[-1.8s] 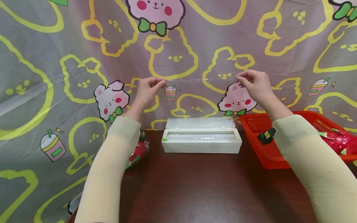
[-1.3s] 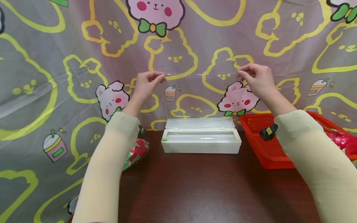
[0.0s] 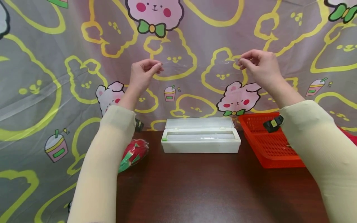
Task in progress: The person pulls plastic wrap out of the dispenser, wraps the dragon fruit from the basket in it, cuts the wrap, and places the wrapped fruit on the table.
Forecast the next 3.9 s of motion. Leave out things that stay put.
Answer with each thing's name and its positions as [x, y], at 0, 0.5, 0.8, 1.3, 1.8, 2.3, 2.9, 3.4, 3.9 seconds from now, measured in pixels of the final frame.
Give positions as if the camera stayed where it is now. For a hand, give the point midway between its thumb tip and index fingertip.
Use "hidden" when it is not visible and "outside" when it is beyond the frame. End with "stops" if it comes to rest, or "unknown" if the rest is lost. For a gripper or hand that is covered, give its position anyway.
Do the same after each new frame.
clear plastic wrap sheet: [201, 97] [200, 101] [201, 102] [201, 102] [201, 111] [203, 122] [203, 149] [204, 166] [204, 175]
left hand: [161, 65] [158, 71] [157, 74] [154, 74] [150, 95] [153, 112] [160, 146] [162, 178] [163, 201]
right hand: [240, 60] [242, 66] [243, 67] [245, 66] [253, 82] [253, 101] [248, 138] [244, 171] [245, 197]

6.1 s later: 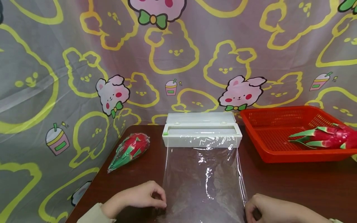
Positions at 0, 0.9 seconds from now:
left hand: [165, 206] [173, 182]
right hand: outside [247, 190]

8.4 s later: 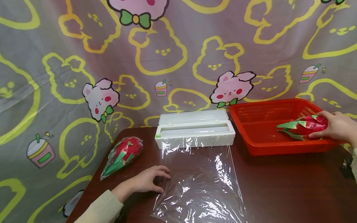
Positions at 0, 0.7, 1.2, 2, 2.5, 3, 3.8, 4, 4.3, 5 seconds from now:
red and green dragon fruit: [306, 127] [309, 128] [306, 120] [295, 112] [282, 111] [262, 115] [235, 125] [224, 131] [210, 143] [199, 163]
right hand: [316, 126] [320, 122] [319, 111] [307, 104] [293, 104] [274, 109] [246, 121] [235, 126] [219, 139] [206, 158]

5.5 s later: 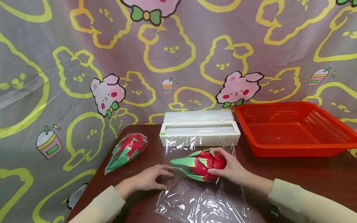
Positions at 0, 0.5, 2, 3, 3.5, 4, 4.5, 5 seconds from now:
left hand: [170, 183] [169, 185] [166, 188] [166, 211] [163, 216] stops
right hand: [208, 161] [205, 164] [213, 163] [237, 205] outside outside [243, 220] [246, 208]

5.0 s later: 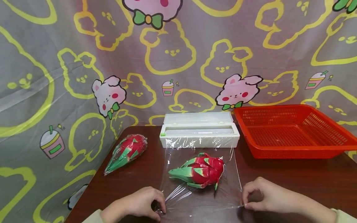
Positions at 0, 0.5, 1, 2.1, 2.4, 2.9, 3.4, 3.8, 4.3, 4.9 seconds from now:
clear plastic wrap sheet: [201, 178] [202, 175] [201, 173] [201, 173] [201, 171] stops
left hand: [163, 218] [163, 212] [161, 206] [169, 208] [164, 207] [163, 195] [176, 168] [182, 159] [191, 159] [191, 160]
right hand: [245, 209] [246, 205] [246, 196] [235, 177] [235, 176] [234, 174] [223, 164] [216, 158] [211, 158] [209, 155]

